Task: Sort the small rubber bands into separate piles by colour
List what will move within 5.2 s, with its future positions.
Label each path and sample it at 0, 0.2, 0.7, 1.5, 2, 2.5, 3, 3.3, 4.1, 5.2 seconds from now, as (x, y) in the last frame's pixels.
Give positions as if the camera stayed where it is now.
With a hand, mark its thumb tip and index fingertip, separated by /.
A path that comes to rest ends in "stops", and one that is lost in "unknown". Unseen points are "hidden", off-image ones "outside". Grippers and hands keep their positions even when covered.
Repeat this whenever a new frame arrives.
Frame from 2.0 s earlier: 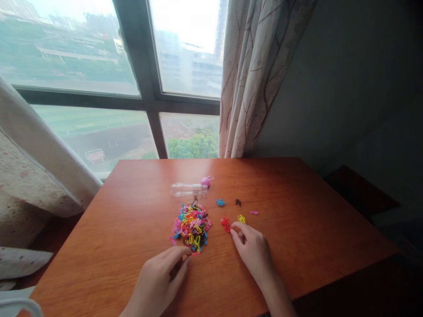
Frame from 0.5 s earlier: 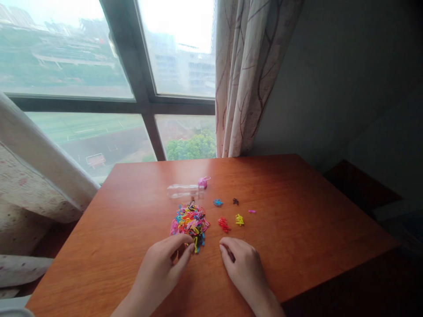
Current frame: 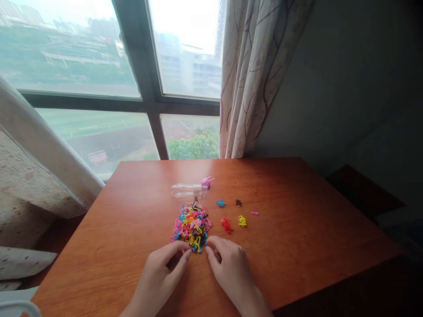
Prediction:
yellow rubber band: hidden hidden (202, 244) (246, 222) (246, 223) (246, 225) (243, 227) (245, 228) hidden hidden
left hand: (191, 253)/(192, 256) (190, 253)/(192, 256) (191, 255)/(192, 258) (191, 253)/(192, 258) (190, 254)/(193, 259) (190, 256)/(193, 259) (190, 255)/(193, 258) (190, 257)/(193, 258) (189, 257)/(194, 258) (198, 261)/(201, 266)
right hand: (212, 249)/(206, 249) (207, 245)/(201, 240) (206, 245)/(202, 247) (250, 222)/(250, 224) (252, 224)/(251, 223) (251, 230)/(249, 231) (248, 230)/(245, 231) (250, 230)/(248, 233) (234, 233)/(229, 231) (219, 246)/(212, 248)

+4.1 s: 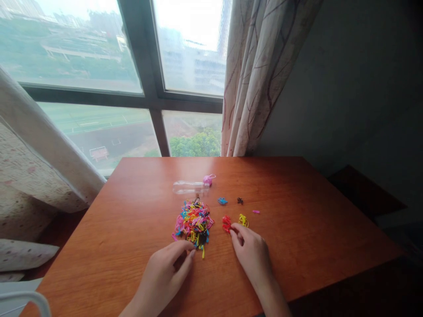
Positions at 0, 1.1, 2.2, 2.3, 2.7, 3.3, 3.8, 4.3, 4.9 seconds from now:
yellow rubber band: (203, 253) hidden (245, 221) (246, 224) (246, 224) hidden hidden hidden hidden
blue rubber band: hidden hidden hidden hidden hidden (200, 248) (203, 246) (222, 209) (223, 204)
left hand: (190, 253)/(195, 255) (199, 257)/(202, 262) (238, 220)/(239, 223) (235, 218)/(235, 221) (202, 235)/(206, 240) (187, 248)/(192, 246) (188, 249)/(194, 247) stops
right hand: (235, 231)/(230, 229) (220, 244)/(213, 245) (222, 256)/(214, 261) (221, 255)/(213, 259) (218, 260)/(211, 265) (206, 251)/(205, 254) (210, 249)/(206, 254) (228, 211)/(225, 214) (228, 208)/(225, 208)

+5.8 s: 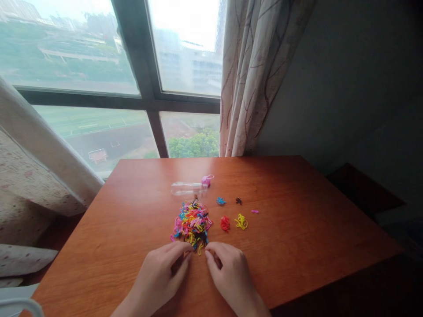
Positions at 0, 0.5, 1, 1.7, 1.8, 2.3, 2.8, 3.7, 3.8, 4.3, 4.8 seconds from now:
dark brown rubber band: hidden (187, 254) (231, 214) (238, 203) hidden hidden hidden hidden hidden hidden hidden
dark brown rubber band: hidden hidden hidden hidden hidden (200, 241) (204, 237) (239, 201) (240, 200) hidden hidden
left hand: (186, 255)/(193, 254) (183, 248)/(188, 245) (183, 250)/(189, 247) (184, 251)/(190, 247) (184, 250)/(191, 247) (194, 248)/(199, 245) (197, 239)/(200, 243) (235, 200)/(234, 199) (237, 201)/(236, 194) (218, 205)/(217, 207) (192, 243)/(195, 244)
right hand: (212, 252)/(206, 256) (196, 262)/(191, 266) (235, 217)/(233, 220) (240, 212)/(236, 211) (234, 222)/(229, 222) (219, 244)/(212, 247) (218, 246)/(211, 248) (219, 247)/(210, 247) (219, 246)/(210, 247) (218, 246)/(209, 247) (215, 244)/(211, 245)

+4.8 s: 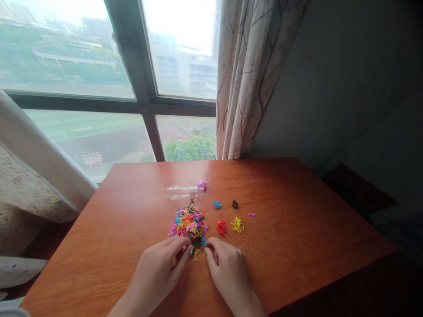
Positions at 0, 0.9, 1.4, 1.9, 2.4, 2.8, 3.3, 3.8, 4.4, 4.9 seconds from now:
blue rubber band: (204, 242) (216, 217) (216, 206) hidden hidden hidden hidden hidden hidden hidden
dark brown rubber band: hidden hidden hidden hidden (201, 245) (202, 245) (230, 213) (236, 205) hidden hidden
yellow rubber band: (196, 254) (196, 254) (196, 254) (196, 254) (198, 250) (199, 251) (199, 251) (199, 251) (199, 252) (215, 241)
left hand: (188, 249)/(191, 250) (184, 254)/(191, 252) (186, 254)/(190, 254) (187, 256)/(191, 256) (191, 259)/(193, 265) (191, 259)/(193, 266) (192, 260)/(194, 265) (191, 259)/(193, 265) (190, 258)/(193, 262) (206, 243)/(207, 249)
right hand: (211, 249)/(207, 250) (221, 220)/(218, 222) (221, 208)/(220, 210) (213, 244)/(208, 248) (208, 250)/(206, 253) (210, 248)/(206, 255) (236, 218)/(233, 219) (241, 207)/(238, 207) (223, 241)/(218, 243) (219, 256)/(213, 263)

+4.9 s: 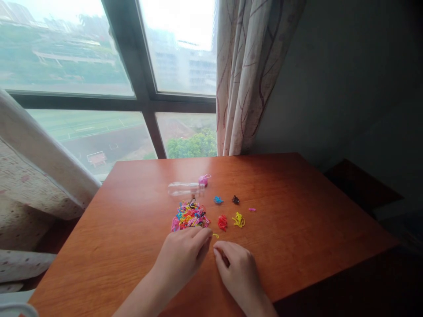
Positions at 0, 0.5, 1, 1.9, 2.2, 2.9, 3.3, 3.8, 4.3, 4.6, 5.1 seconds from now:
yellow rubber band: (215, 236) (242, 221) hidden hidden hidden hidden hidden hidden hidden hidden hidden
blue rubber band: hidden hidden (187, 249) (188, 250) (188, 246) (217, 202) (216, 207) stops
dark brown rubber band: hidden hidden hidden hidden hidden hidden hidden hidden (200, 238) (203, 237) (231, 213)
left hand: (207, 238)/(208, 243) (235, 220)/(235, 223) (188, 232)/(188, 235) (180, 255)/(184, 255) (183, 248)/(187, 250) (212, 198)/(213, 199) (209, 201)/(208, 202) (183, 243)/(186, 245) (183, 251)/(189, 251) (183, 251)/(189, 250) (182, 253)/(186, 256)
right hand: (220, 250)/(214, 256) (220, 252)/(214, 255) (219, 251)/(213, 255) (214, 247)/(208, 252) (214, 247)/(208, 252) (214, 248)/(207, 251) (214, 248)/(207, 251) (213, 247)/(207, 252) (206, 243)/(202, 244) (211, 242)/(206, 246) (237, 218)/(235, 220)

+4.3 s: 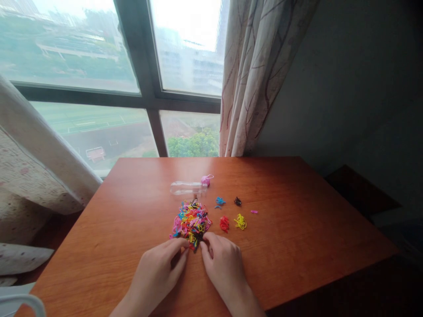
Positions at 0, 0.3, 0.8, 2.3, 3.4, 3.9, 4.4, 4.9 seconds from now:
dark brown rubber band: (202, 239) (205, 238) (233, 215) (235, 205) stops
red rubber band: (191, 248) (191, 248) (191, 248) (191, 248) (185, 248) (184, 249) (218, 222) (223, 221)
left hand: (184, 251)/(190, 251) (184, 251)/(190, 250) (183, 253)/(187, 256) (187, 252)/(192, 250) (177, 250)/(181, 249) (176, 252)/(180, 253) (210, 225)/(211, 231) (213, 221)/(215, 223)
right hand: (207, 244)/(203, 245) (212, 242)/(207, 246) (239, 220)/(236, 221) (217, 249)/(213, 256) stops

